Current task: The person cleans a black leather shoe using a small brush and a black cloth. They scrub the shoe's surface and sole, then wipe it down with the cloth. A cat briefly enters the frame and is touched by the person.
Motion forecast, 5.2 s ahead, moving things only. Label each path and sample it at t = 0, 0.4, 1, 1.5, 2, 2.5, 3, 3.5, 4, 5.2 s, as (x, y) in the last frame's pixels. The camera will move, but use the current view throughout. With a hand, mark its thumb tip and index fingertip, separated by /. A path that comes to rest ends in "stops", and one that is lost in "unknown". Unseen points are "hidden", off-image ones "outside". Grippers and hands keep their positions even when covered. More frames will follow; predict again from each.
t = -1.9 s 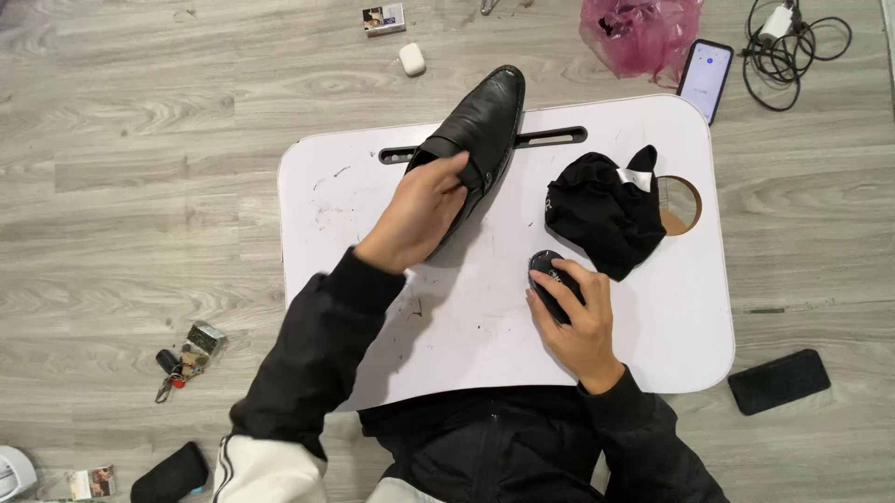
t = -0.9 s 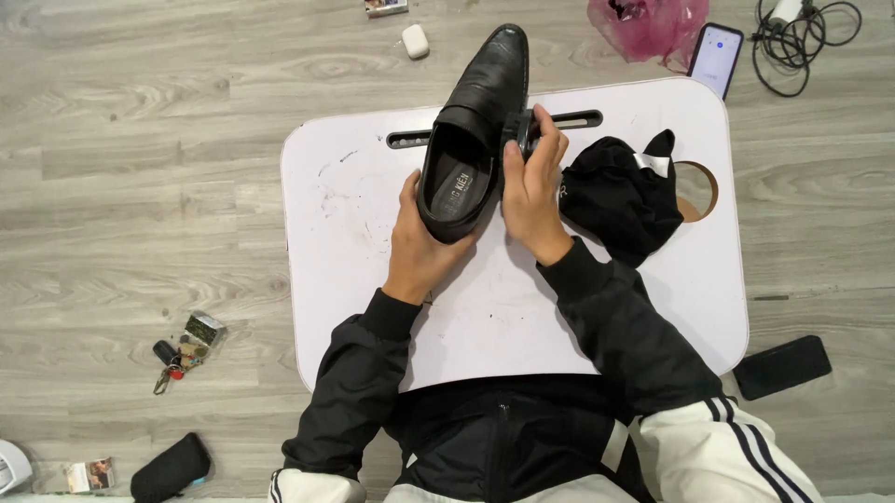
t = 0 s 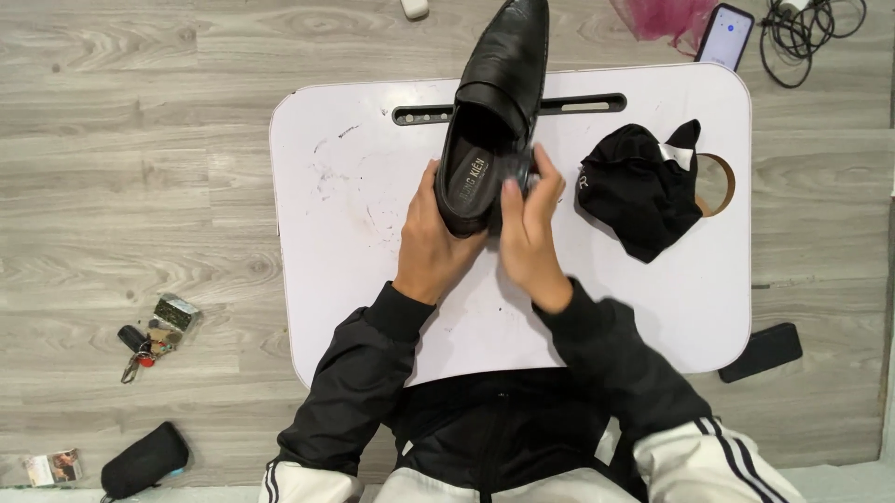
black leather shoe: (494, 112) (480, 105) (467, 109) (487, 116) (496, 116) (493, 115) (490, 119) (482, 124) (483, 122) (494, 125)
small oval black shoe brush: (522, 173) (530, 172) (527, 198) (446, 250) (507, 207) (487, 242) (502, 210) (563, 86) (555, 97) (539, 153)
left hand: (483, 229)/(434, 162) (484, 218)/(431, 161) (477, 207)/(417, 163) (467, 209)/(445, 177) (491, 225)/(443, 184) (492, 222)/(441, 178) (486, 218)/(444, 181) (489, 226)/(446, 183) (496, 228)/(443, 183) (492, 237)/(448, 185)
right hand: (508, 185)/(534, 147) (518, 175)/(543, 138) (508, 201)/(548, 147) (396, 252)/(461, 188) (472, 203)/(527, 153) (451, 239)/(490, 179) (467, 209)/(506, 150) (523, 86)/(576, 23) (512, 91)/(554, 36) (504, 155)/(545, 100)

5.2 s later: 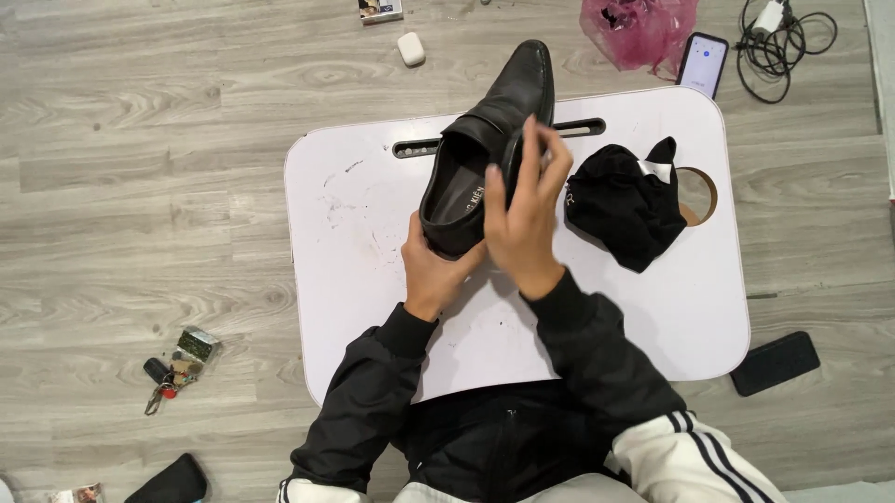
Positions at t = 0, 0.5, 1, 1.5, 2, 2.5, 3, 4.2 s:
small oval black shoe brush: (519, 163) (526, 139) (528, 274) (535, 285) stops
black cloth with white tag: (625, 204) (625, 204) (625, 204) (610, 184) (507, 153) (465, 257) (529, 110) (495, 197)
left hand: (487, 247)/(446, 202) (494, 243)/(445, 204) (494, 241)/(442, 202) (492, 236)/(441, 201) (492, 241)/(445, 203) (469, 237)/(444, 208) (481, 242)/(437, 205) (467, 237)/(438, 213)
right hand: (493, 170)/(526, 121) (495, 138)/(534, 91) (504, 277)/(517, 236) (577, 196)/(580, 175) (469, 178)/(492, 155) (436, 297)/(448, 288) (509, 98)/(525, 108) (453, 202)/(472, 196)

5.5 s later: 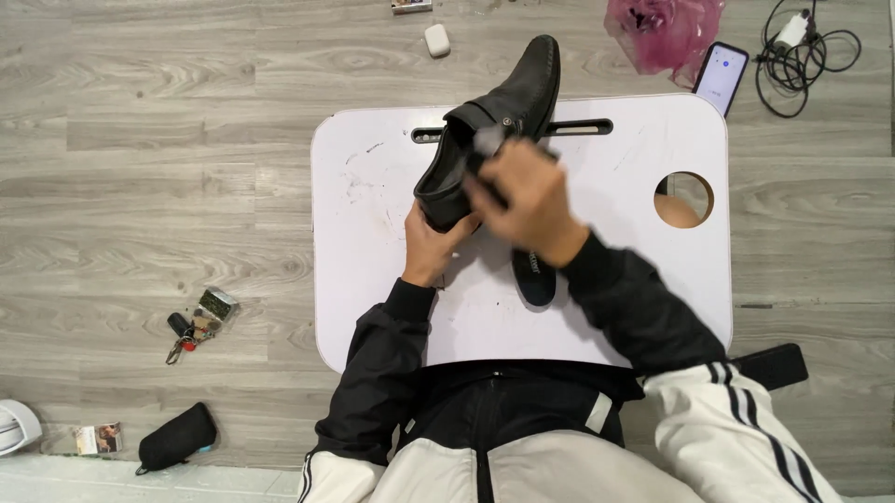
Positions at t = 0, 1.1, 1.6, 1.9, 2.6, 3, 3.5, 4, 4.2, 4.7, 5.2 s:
black leather shoe: (489, 130) (494, 143) (501, 166) (500, 169) (499, 179) (496, 180) (499, 177) (492, 184) stops
small oval black shoe brush: (533, 274) (533, 274) (533, 274) (529, 260) (448, 238) (449, 242) (480, 207) (519, 197) (547, 197) (538, 200) (522, 210)
black cloth with white tag: (496, 168) (556, 42) (611, 188) (622, 192) stops
left hand: (477, 220)/(453, 190) (490, 223)/(453, 189) (466, 224)/(448, 197) (458, 223)/(445, 197) (465, 234)/(437, 191) (445, 242)/(433, 201) (465, 243)/(435, 196) stops
right hand: (473, 178)/(484, 175) (533, 38)/(550, 38) (599, 185)/(617, 188) (485, 286)/(512, 234) (429, 250)/(420, 230) (432, 257)/(421, 230) (455, 216)/(449, 195) (492, 203)/(494, 175) (518, 198)/(523, 168) (507, 202)/(512, 171) (491, 216)/(496, 184)

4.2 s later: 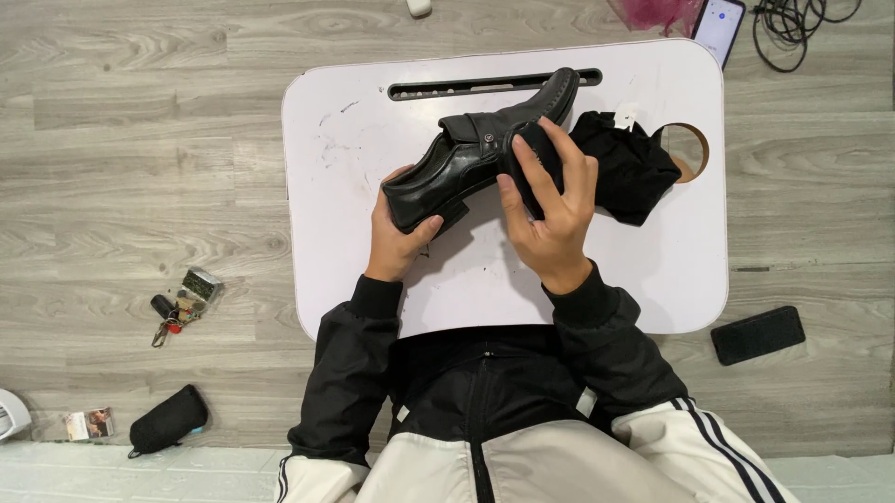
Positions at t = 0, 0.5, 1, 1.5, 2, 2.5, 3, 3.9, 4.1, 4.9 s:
black leather shoe: (478, 155) (480, 158) (478, 157) (483, 160) (478, 161) (478, 165) (479, 163) (474, 165) (493, 169) (489, 177)
small oval black shoe brush: (536, 168) (527, 170) (509, 182) (558, 115) (535, 138) (546, 147) (559, 115) (510, 141) (582, 68) (519, 127)
left hand: (449, 219)/(415, 167) (448, 220)/(416, 168) (446, 223)/(414, 171) (451, 224)/(415, 170) (446, 225)/(412, 175) (446, 229)/(412, 174) (448, 228)/(414, 174) (449, 231)/(412, 176) (457, 238)/(414, 175) (452, 246)/(419, 189)
right hand: (504, 169)/(509, 136) (493, 173)/(498, 139) (475, 189)/(480, 154) (530, 116)/(538, 82) (504, 143)/(510, 106) (512, 146)/(522, 109) (530, 119)/(541, 80) (484, 150)/(478, 115) (558, 63)/(562, 39) (500, 143)/(490, 108)

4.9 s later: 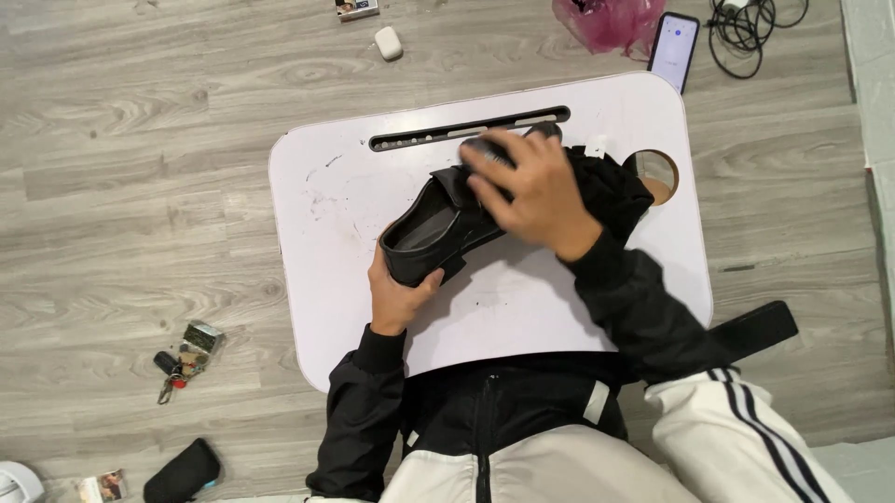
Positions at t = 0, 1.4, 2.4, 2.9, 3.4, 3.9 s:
black leather shoe: (468, 207) (423, 210) (423, 247) (423, 250) (432, 257) (434, 257)
small oval black shoe brush: (491, 161) (586, 144) stops
black cloth with white tag: (606, 193) (422, 300) (471, 183) (448, 218) (481, 156) (486, 154)
left hand: (440, 275)/(404, 224) (416, 296)/(370, 267) (428, 323)/(368, 283) (428, 326)/(369, 280) (432, 333)/(377, 289) (428, 337)/(377, 288)
right hand: (474, 177)/(462, 147) (417, 351)/(390, 339) (491, 190)/(453, 174) (473, 224)/(434, 210) (487, 145)/(464, 142) (493, 181)/(457, 164)

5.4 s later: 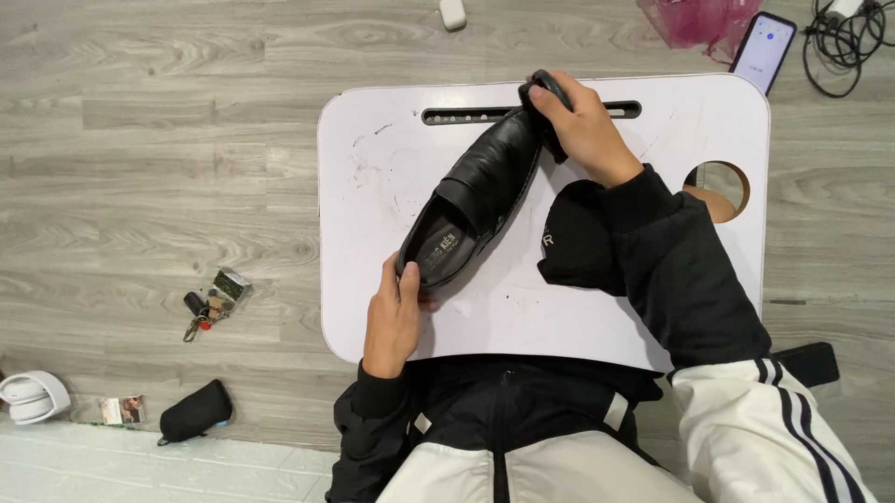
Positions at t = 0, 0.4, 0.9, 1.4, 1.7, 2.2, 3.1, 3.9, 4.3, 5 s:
black leather shoe: (473, 197) (484, 157) (469, 210) (460, 237) (458, 231) (455, 229) (457, 226) (468, 219) (476, 222) (498, 184)
small oval black shoe brush: (547, 109) (609, 121) (590, 199) (498, 232) (544, 204) (557, 192) (608, 214) (583, 128) (572, 142) (453, 257)
black cloth with white tag: (585, 238) (585, 238) (585, 238) (585, 238) (585, 238) (585, 238) (653, 162) (663, 137) stops
left hand: (412, 267)/(412, 255) (423, 228)/(395, 193) (447, 273)/(387, 236) (416, 268)/(399, 252) (412, 264)/(392, 249) (409, 268)/(385, 253) (418, 269)/(386, 253) (438, 267)/(409, 248) (466, 265)/(391, 238) (462, 229)/(410, 205)
right hand: (535, 91)/(522, 87) (612, 110)/(602, 71) (590, 211)/(613, 154) (478, 246)/(469, 224) (518, 221)/(519, 177) (529, 203)/(539, 157) (625, 201)/(609, 169) (556, 144)/(555, 109) (553, 148)/(549, 116) (429, 281)/(418, 254)

